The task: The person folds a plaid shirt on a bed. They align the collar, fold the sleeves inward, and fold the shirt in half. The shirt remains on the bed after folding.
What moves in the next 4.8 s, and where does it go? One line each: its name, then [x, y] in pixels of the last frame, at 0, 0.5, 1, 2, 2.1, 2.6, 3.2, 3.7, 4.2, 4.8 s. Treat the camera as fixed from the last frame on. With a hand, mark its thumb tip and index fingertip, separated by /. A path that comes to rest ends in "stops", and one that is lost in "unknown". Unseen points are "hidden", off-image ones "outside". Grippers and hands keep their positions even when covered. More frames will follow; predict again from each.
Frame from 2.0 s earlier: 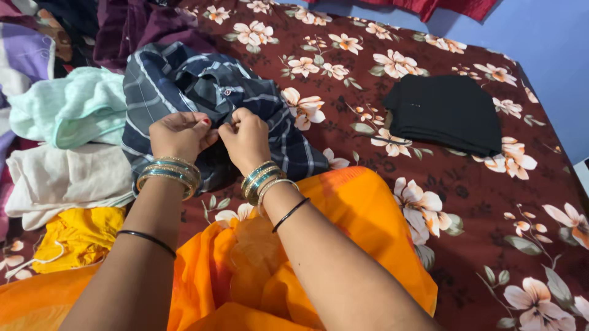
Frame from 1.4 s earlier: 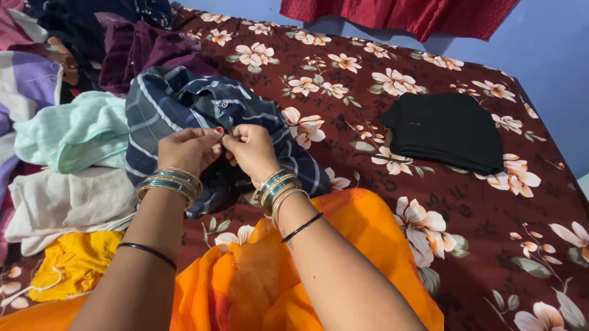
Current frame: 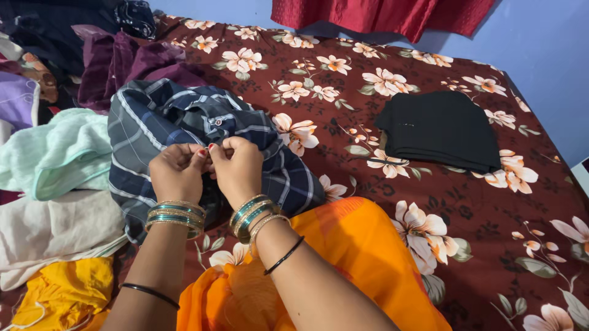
left hand: [202, 148]/[203, 152] [200, 138]/[201, 138] [200, 146]/[200, 145] [202, 138]/[206, 144] [200, 138]/[207, 143] [205, 144]/[209, 138] [205, 138]/[203, 133] [221, 138]/[221, 139] [216, 139]/[220, 139] [216, 145]/[212, 136]
right hand: [211, 142]/[214, 153] [212, 142]/[213, 143] [209, 149]/[216, 148] [213, 144]/[216, 140] [212, 146]/[213, 141] [215, 142]/[220, 141] [225, 138]/[229, 137] [231, 135]/[229, 137] [217, 135]/[223, 141] [234, 132]/[235, 136]

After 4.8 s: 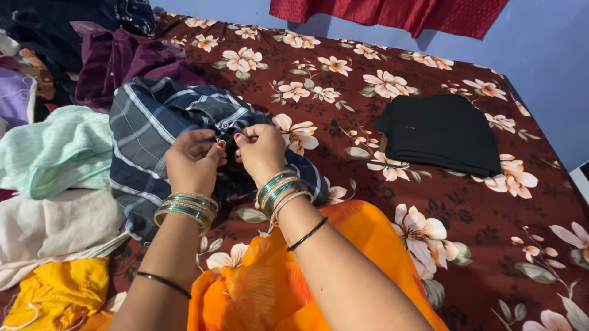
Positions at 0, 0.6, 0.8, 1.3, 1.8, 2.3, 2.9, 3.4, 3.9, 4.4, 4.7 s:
navy plaid shirt: [198, 140] [201, 144] [201, 142] [187, 141] [189, 149] [197, 146] [197, 143] [202, 144] [201, 143] [201, 144] [202, 151]
left hand: [218, 148]/[214, 138] [218, 145]/[217, 146] [212, 145]/[213, 144] [211, 141]/[210, 142] [198, 146]/[200, 145] [197, 130]/[196, 132] [192, 51]/[193, 56] [209, 100]/[202, 94] [196, 126]/[196, 118] [202, 151]/[198, 149] [201, 165]/[195, 164]
right hand: [236, 135]/[237, 139] [224, 142]/[228, 145] [221, 134]/[223, 148] [218, 142]/[223, 142] [202, 151]/[214, 147] [202, 150]/[215, 141] [222, 74]/[223, 73] [236, 109]/[234, 103] [230, 131]/[231, 125] [216, 155]/[219, 150] [216, 170]/[224, 170]

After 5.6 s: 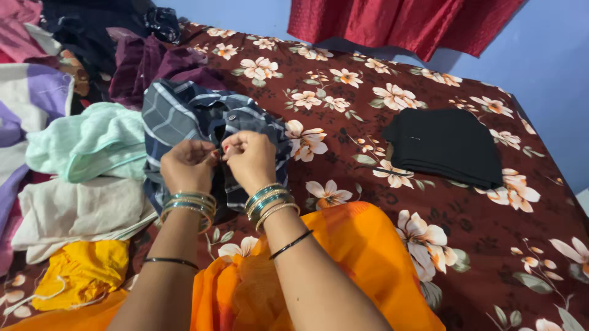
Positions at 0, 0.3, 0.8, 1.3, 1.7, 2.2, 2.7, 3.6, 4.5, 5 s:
navy plaid shirt: [214, 138] [209, 137] [209, 137] [200, 150] [202, 136] [203, 140] [208, 145] [231, 179] [207, 124] [186, 96]
left hand: [217, 153]/[212, 147] [213, 144]/[214, 138] [201, 136]/[199, 139] [165, 96]/[165, 99] [158, 78]/[161, 83] [176, 75]/[177, 79] [172, 114]/[170, 109] [241, 129]/[222, 94] outside outside
right hand: [229, 145]/[226, 145] [224, 138]/[227, 135] [212, 137]/[218, 117] [181, 92]/[184, 91] [170, 93]/[174, 80] [202, 82]/[201, 72] [220, 105]/[215, 102] [252, 127]/[247, 98] [234, 89]/[235, 70] outside

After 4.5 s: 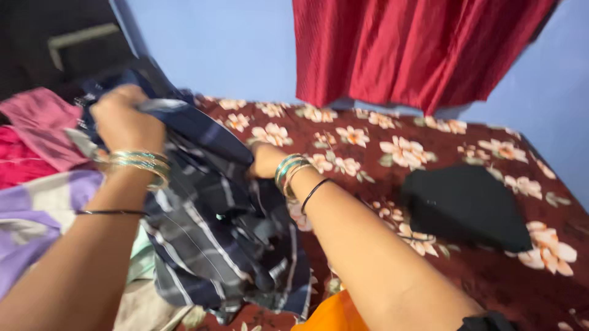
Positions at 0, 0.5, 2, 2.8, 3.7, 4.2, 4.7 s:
navy plaid shirt: [221, 216] [198, 200] [188, 180] [202, 215] [225, 164] [195, 223] [191, 187]
left hand: [138, 113]/[144, 101] [113, 117]/[86, 79] [56, 91]/[58, 104] [129, 114]/[105, 136] [184, 209]/[180, 209] [139, 83]/[125, 80] [83, 138]/[53, 127]
right hand: [246, 174]/[246, 154] [211, 70]/[205, 70] [268, 46]/[272, 46] [205, 153]/[213, 94] [232, 31]/[230, 28] [176, 122]/[185, 35] [180, 5]/outside

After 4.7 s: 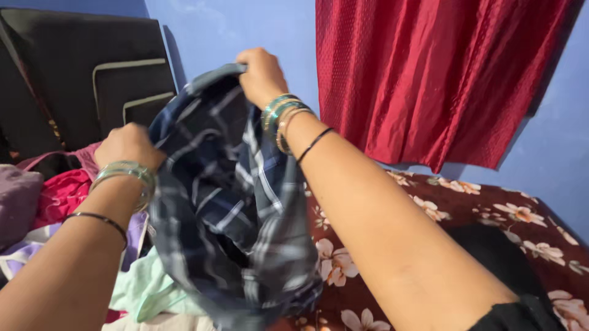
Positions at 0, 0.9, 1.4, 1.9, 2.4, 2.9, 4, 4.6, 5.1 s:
navy plaid shirt: [232, 198] [218, 178] [240, 220] [247, 209] [227, 185] [243, 237] [254, 256] [252, 256] [257, 261]
left hand: [164, 155]/[146, 146] [110, 138]/[94, 139] [182, 172]/[169, 158] [139, 130]/[135, 131] [137, 184]/[122, 170] [211, 282]/[202, 276] [215, 272]/[200, 281] [191, 268]/[171, 273] [164, 282]/[153, 289]
right hand: [246, 73]/[236, 66] [320, 95]/[317, 92] [319, 124]/[323, 119] [314, 136]/[312, 138] [326, 148]/[326, 149] [272, 275]/[265, 246] [235, 286]/[246, 283] [276, 248]/[283, 245] [337, 246]/[337, 254]

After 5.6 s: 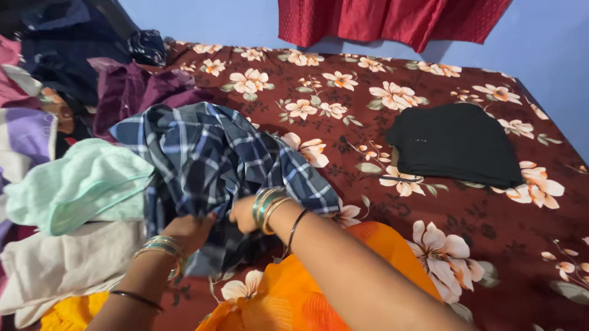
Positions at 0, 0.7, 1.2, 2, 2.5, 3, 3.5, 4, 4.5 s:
navy plaid shirt: [216, 175] [218, 172] [207, 175] [118, 87] [169, 104] [134, 86] [170, 182] [190, 176] [191, 172]
left hand: [212, 221]/[203, 227] [203, 214]/[206, 210] [115, 131]/[120, 142] outside outside outside [132, 205]/[122, 222] [214, 217]/[197, 194] [215, 203]/[195, 183]
right hand: [244, 237]/[240, 225] [243, 184]/[241, 176] [237, 118]/[249, 124] outside outside outside [270, 177]/[273, 176] [239, 213]/[235, 186] [227, 180]/[235, 176]

